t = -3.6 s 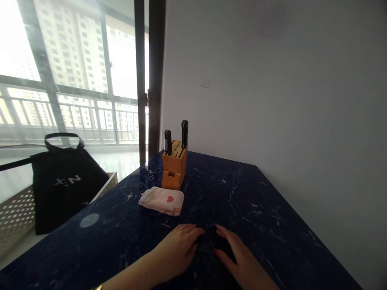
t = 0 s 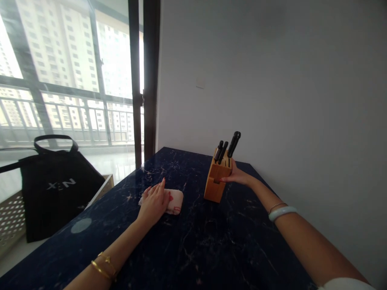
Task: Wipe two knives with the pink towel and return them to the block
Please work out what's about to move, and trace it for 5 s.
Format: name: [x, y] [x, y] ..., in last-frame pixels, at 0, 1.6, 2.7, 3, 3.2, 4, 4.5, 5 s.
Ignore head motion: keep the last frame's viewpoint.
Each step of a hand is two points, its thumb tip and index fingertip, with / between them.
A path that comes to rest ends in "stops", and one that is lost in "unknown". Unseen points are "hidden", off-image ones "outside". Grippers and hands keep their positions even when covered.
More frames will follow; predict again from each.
wooden knife block: [217, 179] [228, 179] [228, 179] [228, 179] [228, 179] [228, 176] [231, 176] [231, 178]
knife with black and silver handle: [218, 152] [230, 154] [230, 154] [230, 154] [230, 154] [229, 155] [233, 154] [233, 155]
left hand: [167, 193]/[167, 180] [169, 193]/[171, 183] [172, 214]/[178, 201] [172, 211]/[176, 202] [173, 212]/[177, 205] [173, 210]/[178, 205] stops
right hand: [223, 180]/[229, 154] [236, 190]/[247, 169] [224, 237]/[215, 233] [223, 237]/[214, 235] [222, 240]/[213, 238] [217, 183]/[239, 177] [221, 184]/[241, 177] [242, 195]/[249, 185]

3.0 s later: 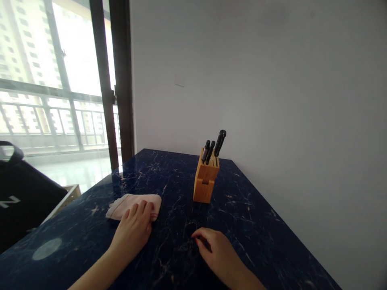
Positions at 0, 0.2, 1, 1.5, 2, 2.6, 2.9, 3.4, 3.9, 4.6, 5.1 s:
pink towel: [134, 205] [134, 205] [134, 205] [134, 205] [131, 205] [157, 220] [168, 224] [187, 230] [206, 224] [219, 227] [219, 227]
left hand: [146, 219]/[152, 209] [147, 220]/[152, 212] [147, 218]/[154, 212] [147, 217]/[154, 213] [144, 217]/[155, 212] [169, 232]/[176, 232] [180, 244]/[188, 243] [171, 232]/[180, 232] [170, 223]/[175, 223] [167, 218]/[173, 219] [166, 221]/[172, 222]
right hand: [200, 239]/[191, 239] [199, 243]/[189, 243] [196, 183]/[218, 175] [201, 183]/[220, 174] [220, 192]/[226, 182] [187, 249]/[189, 221] [188, 250]/[189, 239] [209, 236]/[207, 231] [230, 228]/[226, 222] [237, 210]/[237, 206] [208, 144]/[213, 142]

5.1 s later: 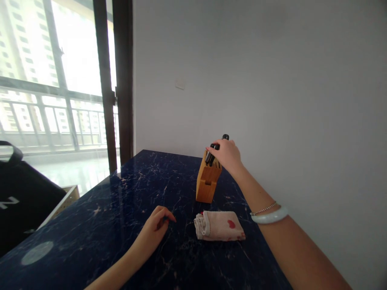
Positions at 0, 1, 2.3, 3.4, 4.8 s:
pink towel: [219, 226] [219, 226] [219, 226] [211, 226] [217, 225]
knife with black and silver handle: [210, 155] [210, 158] [170, 207] [179, 204] [182, 205]
left hand: [168, 221]/[175, 222] [172, 225]/[177, 224] [179, 221]/[185, 220] [181, 226]/[176, 231] [182, 228]/[180, 232]
right hand: [209, 147]/[214, 146] [226, 145]/[229, 137] [188, 238]/[183, 243] [215, 232]/[204, 211] [227, 213]/[228, 213]

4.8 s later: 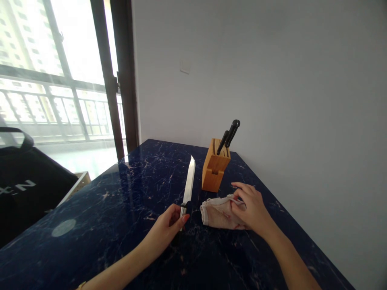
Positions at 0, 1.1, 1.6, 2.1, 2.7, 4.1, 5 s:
pink towel: [224, 213] [223, 211] [211, 202] [193, 214] hidden [201, 215] [218, 215]
knife with black and silver handle: [188, 193] [189, 194] [191, 198] [187, 197] [191, 193] [199, 187] [203, 199]
left hand: [188, 215]/[186, 218] [188, 216]/[186, 220] [194, 223]/[189, 227] [191, 220]/[185, 225] [190, 223]/[186, 225] [194, 230]/[196, 225] [195, 229]/[195, 236]
right hand: [234, 202]/[235, 203] [232, 177]/[234, 182] [220, 170]/[219, 168] [205, 176]/[198, 181] unknown

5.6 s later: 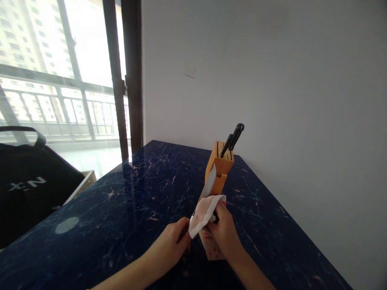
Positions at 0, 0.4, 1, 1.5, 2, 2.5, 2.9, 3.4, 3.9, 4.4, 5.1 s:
pink towel: [207, 219] [206, 218] [204, 218] [210, 225] [210, 225] [212, 226] [209, 223] [209, 225] stops
knife with black and silver handle: [205, 195] [210, 197] [205, 199] [203, 207] [204, 207] [204, 214] [203, 211] stops
left hand: [194, 232]/[195, 238] [198, 232]/[197, 238] [195, 225]/[197, 232] [196, 227]/[195, 237] [196, 229]/[195, 239] [198, 230]/[196, 241] [196, 226]/[195, 237] [196, 224]/[195, 236] [195, 223]/[195, 234] stops
right hand: [204, 216]/[204, 203] [206, 214]/[205, 209] [204, 212]/[199, 209] [209, 209]/[204, 201] [208, 210]/[204, 207] [211, 205]/[206, 207] [201, 213]/[201, 216] [206, 212]/[203, 214] stops

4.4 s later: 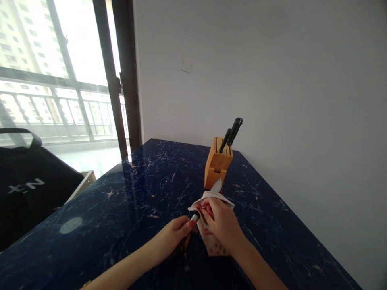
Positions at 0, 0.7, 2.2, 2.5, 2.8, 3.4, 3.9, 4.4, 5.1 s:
pink towel: [209, 222] [210, 222] [212, 225] [210, 226] [209, 227] [209, 227] [209, 226] [216, 225] [209, 226]
knife with black and silver handle: [203, 205] [201, 205] [200, 214] stops
left hand: [195, 220]/[196, 232] [193, 219]/[195, 231] [189, 218]/[188, 235] stops
right hand: [205, 208]/[203, 209] [206, 207]/[204, 209] [209, 210]/[206, 205] [204, 212]/[199, 211] [203, 215]/[200, 219] [202, 214]/[197, 216] [202, 216]/[199, 218] [213, 206]/[209, 206] [202, 217]/[200, 219]

